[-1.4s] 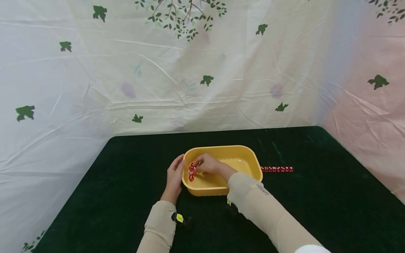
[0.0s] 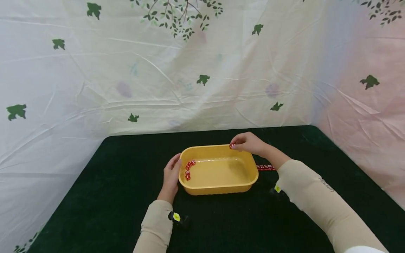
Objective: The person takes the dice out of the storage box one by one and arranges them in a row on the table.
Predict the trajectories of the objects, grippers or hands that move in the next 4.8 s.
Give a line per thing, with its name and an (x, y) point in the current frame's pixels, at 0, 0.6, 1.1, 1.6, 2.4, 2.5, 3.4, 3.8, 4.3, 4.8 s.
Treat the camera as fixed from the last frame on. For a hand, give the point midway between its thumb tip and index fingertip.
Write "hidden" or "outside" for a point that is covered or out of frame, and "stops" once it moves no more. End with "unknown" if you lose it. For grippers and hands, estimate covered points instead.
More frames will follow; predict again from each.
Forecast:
red die with white dots: (232, 146) (258, 148) (278, 154) (289, 162) (290, 167) stops
right hand: (232, 147) (257, 148) (279, 154) (290, 159) (290, 165) (290, 165) (291, 157) (283, 142) (260, 129) (235, 129)

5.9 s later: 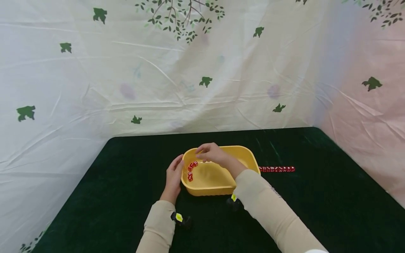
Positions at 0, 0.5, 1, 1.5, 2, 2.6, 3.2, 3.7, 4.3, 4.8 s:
red die with white dots: (190, 174) (190, 174) (190, 174) (190, 174) (191, 174) (197, 164) (210, 151) (235, 141) (271, 135) (291, 148)
right hand: (196, 155) (189, 164) (189, 170) (191, 173) (190, 173) (197, 164) (210, 151) (236, 140) (271, 135) (292, 146)

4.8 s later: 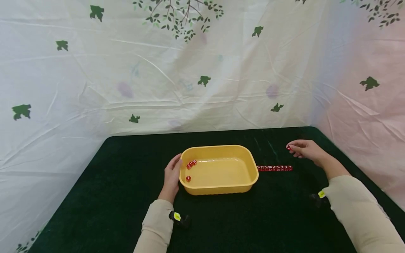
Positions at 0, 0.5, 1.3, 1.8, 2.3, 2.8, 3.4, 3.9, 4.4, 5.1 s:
red die with white dots: (289, 148) (296, 160) (294, 167) stops
right hand: (290, 146) (297, 158) (295, 165) (294, 165) (294, 163) (291, 144) (275, 125) (243, 127) (222, 137) (201, 156)

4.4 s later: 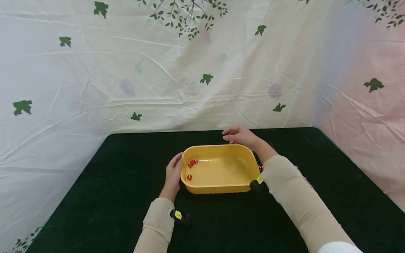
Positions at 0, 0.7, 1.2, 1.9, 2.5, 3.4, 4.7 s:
red die with white dots: (189, 177) (189, 177) (189, 177) (190, 178) (190, 177) (193, 175) (235, 139)
right hand: (223, 136) (202, 155) (191, 167) (190, 175) (190, 177) (193, 174) (234, 139)

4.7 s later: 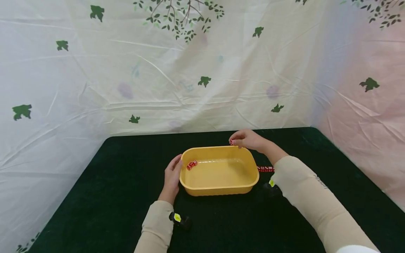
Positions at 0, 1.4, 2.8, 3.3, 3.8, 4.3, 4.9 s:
red die with white dots: (232, 142) (295, 153) (299, 169) stops
right hand: (231, 142) (296, 151) (298, 166) (299, 165) (299, 152) (288, 135) (259, 125)

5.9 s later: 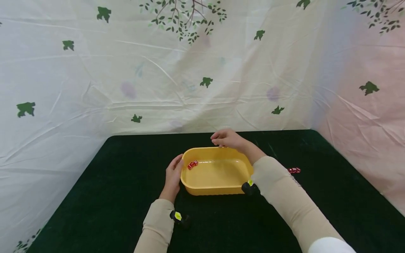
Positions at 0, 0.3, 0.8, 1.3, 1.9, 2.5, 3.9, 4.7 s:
red die with white dots: (196, 163) (196, 163) (196, 163) (196, 163) (196, 164) (197, 166) (200, 152) (218, 142)
right hand: (212, 140) (204, 148) (196, 158) (194, 161) (195, 164) (196, 167) (199, 154) (217, 142)

